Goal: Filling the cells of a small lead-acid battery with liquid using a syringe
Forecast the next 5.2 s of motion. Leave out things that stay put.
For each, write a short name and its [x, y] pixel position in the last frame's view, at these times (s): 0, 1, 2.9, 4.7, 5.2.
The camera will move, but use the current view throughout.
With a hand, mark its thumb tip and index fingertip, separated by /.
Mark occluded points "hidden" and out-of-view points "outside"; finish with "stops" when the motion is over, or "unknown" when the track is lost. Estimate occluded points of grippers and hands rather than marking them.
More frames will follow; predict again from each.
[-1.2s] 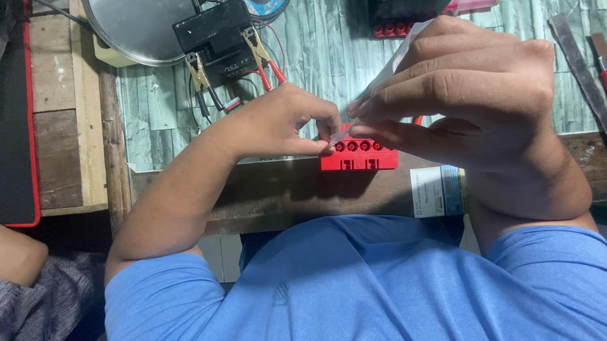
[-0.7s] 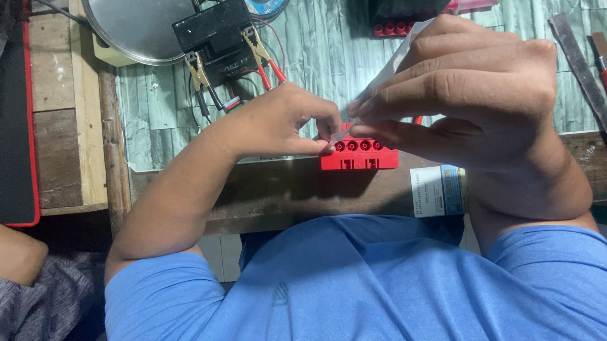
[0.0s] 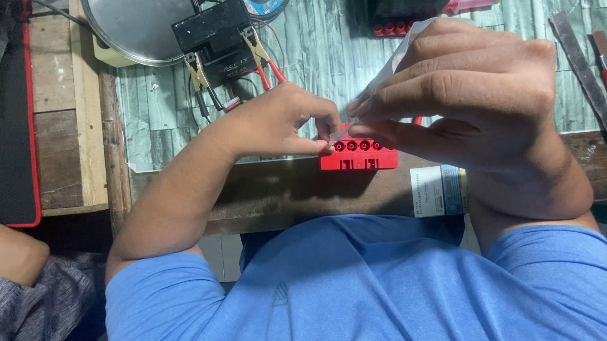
small clear syringe: [345, 130] [347, 127] hidden [420, 84] [349, 140]
left hand: [326, 147]/[332, 141] [326, 146]/[339, 140] [341, 110]/[341, 91] [337, 102]/[334, 103] [338, 107]/[334, 107]

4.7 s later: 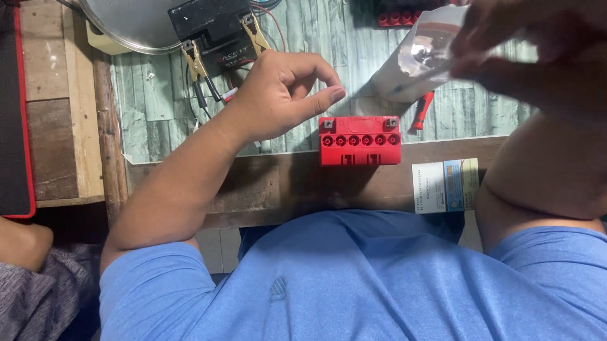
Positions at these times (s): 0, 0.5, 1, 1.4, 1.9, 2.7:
small clear syringe: [429, 75] [353, 133] [355, 130] [355, 131] [351, 130] [349, 130]
left hand: [340, 93]/[337, 94] [342, 99]/[337, 99] [338, 110]/[341, 107] [339, 111]/[341, 109] [342, 116]/[342, 110] [339, 123]/[347, 120]
right hand: [464, 72]/[476, 47] [360, 128]/[369, 130] [343, 137]/[358, 140] [346, 135]/[359, 138] [341, 138]/[351, 140] [344, 140]/[346, 135]

